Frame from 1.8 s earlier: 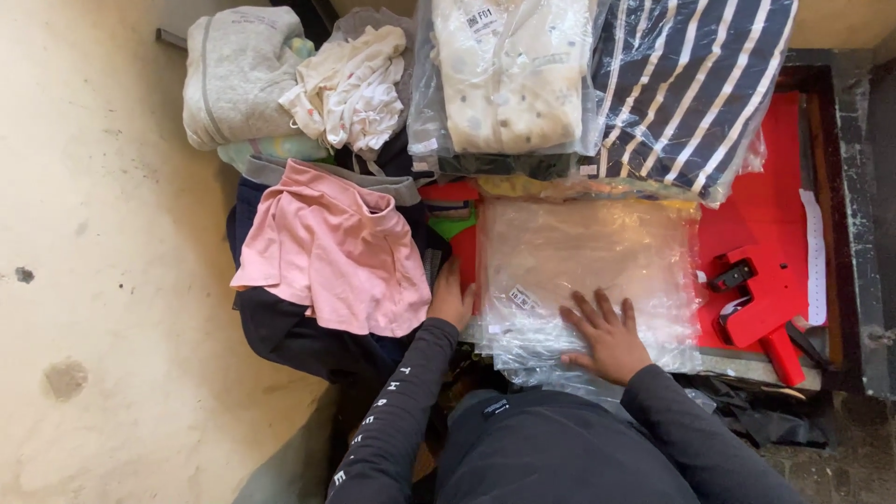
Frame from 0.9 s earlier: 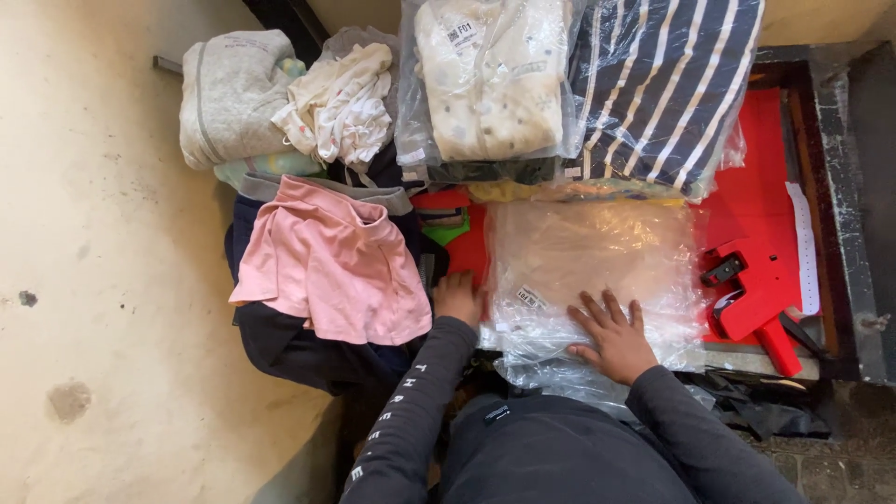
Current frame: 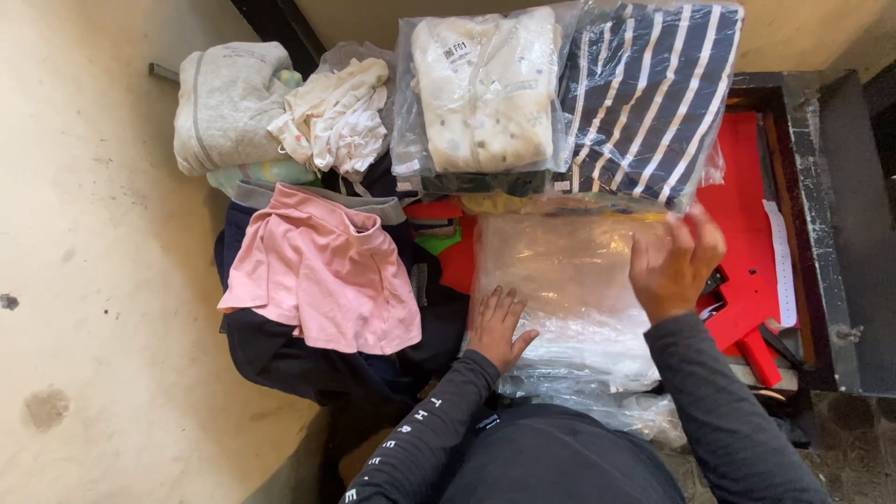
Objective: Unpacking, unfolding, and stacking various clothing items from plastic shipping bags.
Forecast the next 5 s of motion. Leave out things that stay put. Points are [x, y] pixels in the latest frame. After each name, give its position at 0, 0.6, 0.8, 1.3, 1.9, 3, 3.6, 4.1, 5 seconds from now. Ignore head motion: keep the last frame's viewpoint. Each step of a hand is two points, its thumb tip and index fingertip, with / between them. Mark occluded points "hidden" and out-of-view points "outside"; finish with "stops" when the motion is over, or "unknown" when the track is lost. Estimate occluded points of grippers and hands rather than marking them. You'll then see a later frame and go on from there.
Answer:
navy and white striped shorts: [648, 105] [615, 286] [567, 275] [545, 272] [546, 286] [615, 285] [563, 279] [552, 292] [605, 269]
clear plastic bag: [647, 109] [622, 300] [588, 286] [569, 289] [571, 297] [532, 301] [550, 323] [538, 278] [538, 278]
left hand: [538, 330]/[524, 297] [581, 316]/[537, 256] [543, 268]/[509, 242] [565, 324]/[558, 315] [504, 282]/[487, 268] [472, 287]/[463, 282] [474, 259]/[479, 253] [520, 296]/[505, 283] [499, 277]/[506, 251]
right hand: [634, 233]/[660, 211] [700, 234]/[684, 233] [649, 237]/[665, 228] [612, 337]/[627, 337] [595, 299]/[643, 295] [651, 273]/[656, 266] [576, 328]/[567, 306] [589, 283]/[608, 262] [688, 243]/[686, 233]

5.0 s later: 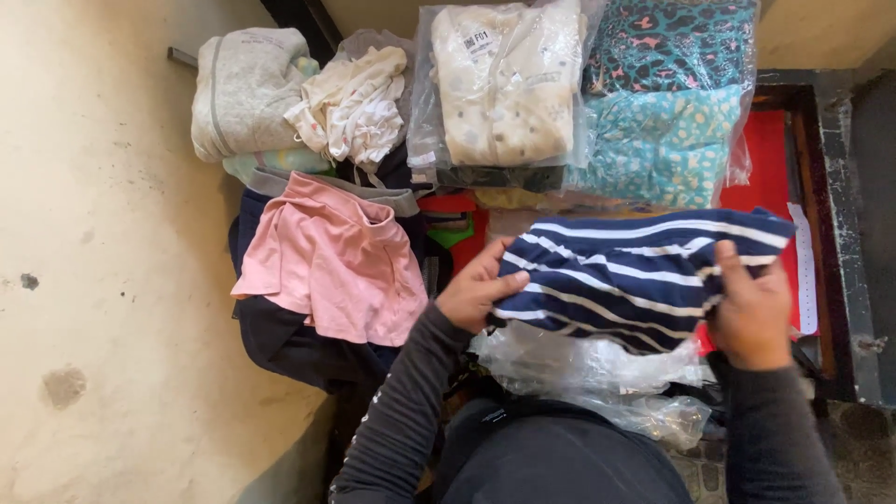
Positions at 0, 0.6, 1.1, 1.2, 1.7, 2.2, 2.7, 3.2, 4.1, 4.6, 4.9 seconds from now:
navy and white striped shorts: [637, 276] [542, 310] [536, 310] [517, 327] [308, 292] [310, 273] [315, 285] stops
light blue patterned shorts: [658, 146] [658, 146] [658, 146] [658, 146] [658, 146] [658, 146] [658, 146] [731, 282] [600, 265] [596, 262] [603, 271]
teal leopard-print shorts with pink trim: [669, 46] [669, 46] [669, 46] [669, 46] [669, 46] [669, 46] [669, 46] [625, 110] [518, 264] [509, 260] [509, 260]
clear plastic bag: [665, 101] [665, 101] [665, 101] [665, 101] [665, 101] [665, 101] [665, 101] [726, 299] [573, 282] [570, 292] [572, 297]
left hand: [524, 280]/[532, 252] [504, 266]/[494, 272] [480, 269]/[480, 255] [469, 289]/[468, 254] [249, 234]/[227, 200] [375, 273]/[344, 242] [535, 341]/[534, 306] [560, 321]/[551, 296] [544, 343]/[540, 332] [547, 293]/[544, 271] [552, 287]/[539, 264]
right hand: [723, 251]/[721, 241] [605, 285]/[614, 262] [619, 276]/[615, 270] [586, 306]/[589, 294] [394, 270]/[408, 241] [414, 262]/[404, 241] [621, 192]/[627, 151] [780, 285]/[778, 263] [584, 351]/[582, 344] [565, 331]/[582, 306] [583, 335]/[591, 315]

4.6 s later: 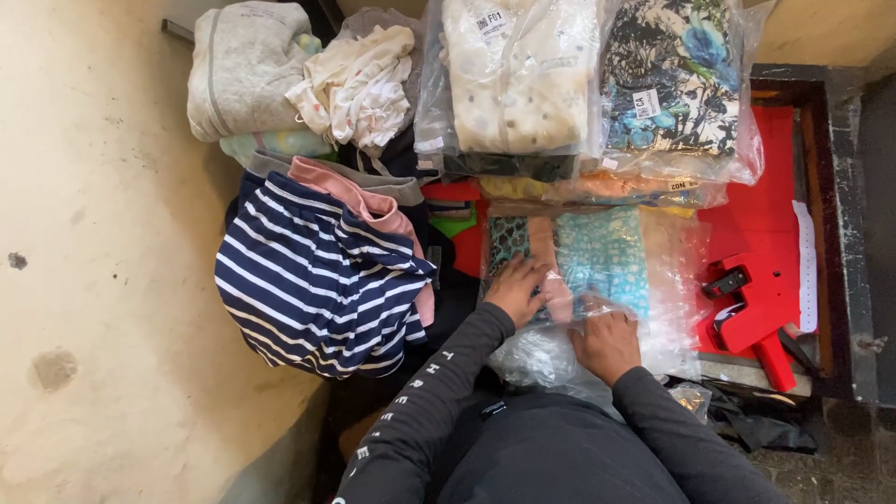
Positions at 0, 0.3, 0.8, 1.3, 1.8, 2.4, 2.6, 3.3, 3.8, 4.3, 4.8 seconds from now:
light blue patterned shorts: [602, 262] [606, 271] [627, 333] [583, 289] [598, 308] [596, 297] [592, 299] [581, 298] [576, 293] [539, 241] [319, 322]
left hand: [551, 292]/[549, 269] [557, 285]/[543, 262] [553, 294]/[542, 257] [536, 283]/[537, 282] [532, 283]/[531, 291] [584, 310]/[582, 247] [600, 297]/[548, 222] [576, 328]/[550, 306] [523, 336]/[506, 280] [492, 255]/[485, 229] [249, 282]/[245, 279]
right hand: [568, 330]/[586, 305] [585, 333]/[593, 314] [702, 329]/[685, 324] [637, 259]/[656, 238] [627, 294]/[618, 293] [625, 275]/[599, 283] [601, 276]/[585, 279] [575, 308]/[584, 289] [579, 345]/[584, 299] [556, 310]/[557, 284] [379, 309]/[379, 305]

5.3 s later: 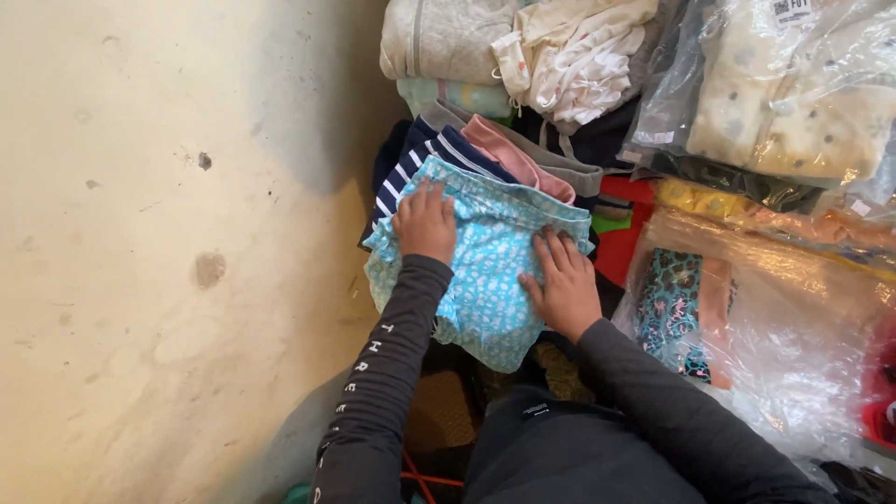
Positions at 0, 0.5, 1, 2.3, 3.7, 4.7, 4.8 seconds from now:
teal leopard-print shorts with pink trim: [683, 315] [683, 315] [683, 315] [740, 333] [779, 337] [721, 338] [729, 343]
clear plastic bag: [756, 343] [756, 343] [765, 391] outside stops
left hand: [453, 202]/[439, 186] [464, 188]/[452, 172] [662, 331]/[667, 310] [675, 336]/[677, 315] [735, 301]/[715, 302] [658, 274]/[660, 277] [651, 278]/[667, 291]
right hand: [521, 278]/[533, 240] [593, 353]/[588, 339] [691, 407]/[692, 377] [718, 370]/[731, 342] [834, 369]/[835, 351] [843, 363]/[801, 340] [851, 394]/[817, 346]

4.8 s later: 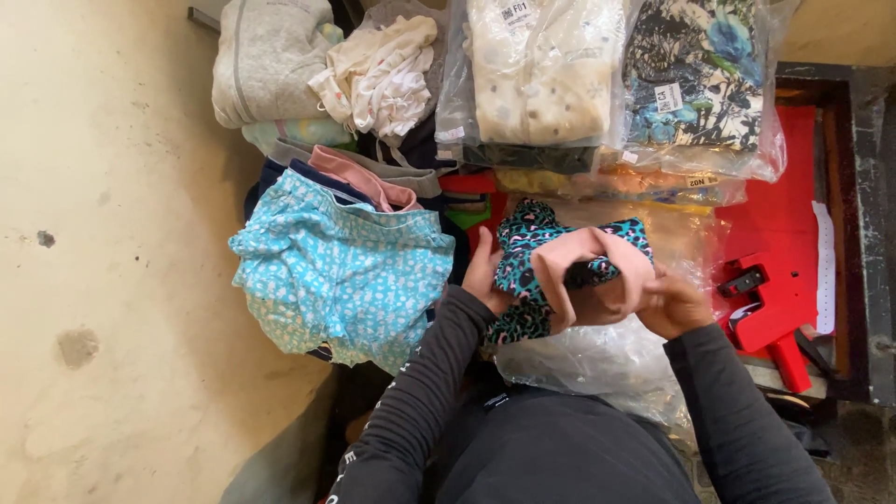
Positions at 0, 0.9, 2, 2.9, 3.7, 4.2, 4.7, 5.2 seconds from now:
teal leopard-print shorts with pink trim: [567, 273] [563, 297] [535, 296] [382, 339] [348, 232] [337, 233] [343, 242] [327, 246]
left hand: [497, 237]/[522, 247] [529, 297]/[501, 289] [504, 275]/[489, 246] [330, 320]/[352, 282] [333, 301]/[324, 307] [300, 299]/[311, 297] [330, 314]/[276, 269] [445, 304]/[437, 268]
right hand: [642, 282]/[615, 253] [632, 339]/[600, 320] [586, 262]/[611, 253] [446, 372]/[439, 347] [419, 329]/[432, 317] [388, 313]/[397, 319] [401, 334]/[418, 324] [526, 306]/[537, 276]

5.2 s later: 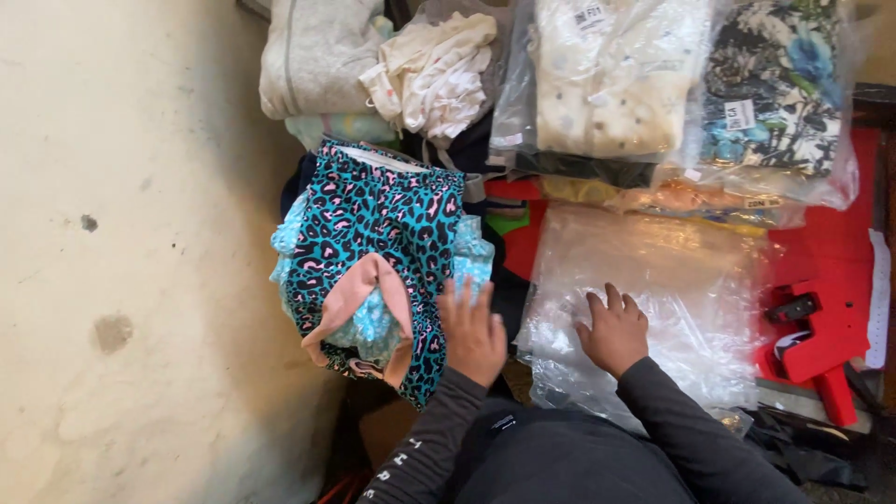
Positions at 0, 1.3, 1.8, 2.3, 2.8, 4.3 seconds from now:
black, white and blue floral garment: [773, 91] [696, 280] [628, 267] [629, 274] [623, 274] [755, 268]
clear plastic bag with white label: [776, 106] [663, 293] [617, 303] [620, 301] [616, 302] [621, 326]
left hand: [495, 320]/[489, 283] [568, 273]/[594, 281] [559, 308]/[555, 303] [580, 315]/[584, 307] [618, 342]/[616, 341] [550, 286]/[555, 293]
right hand: [572, 325]/[586, 294] [808, 281]/[786, 257] [638, 321]/[641, 291] [603, 322]/[592, 313] [598, 326]/[616, 292] [796, 266]/[795, 271]

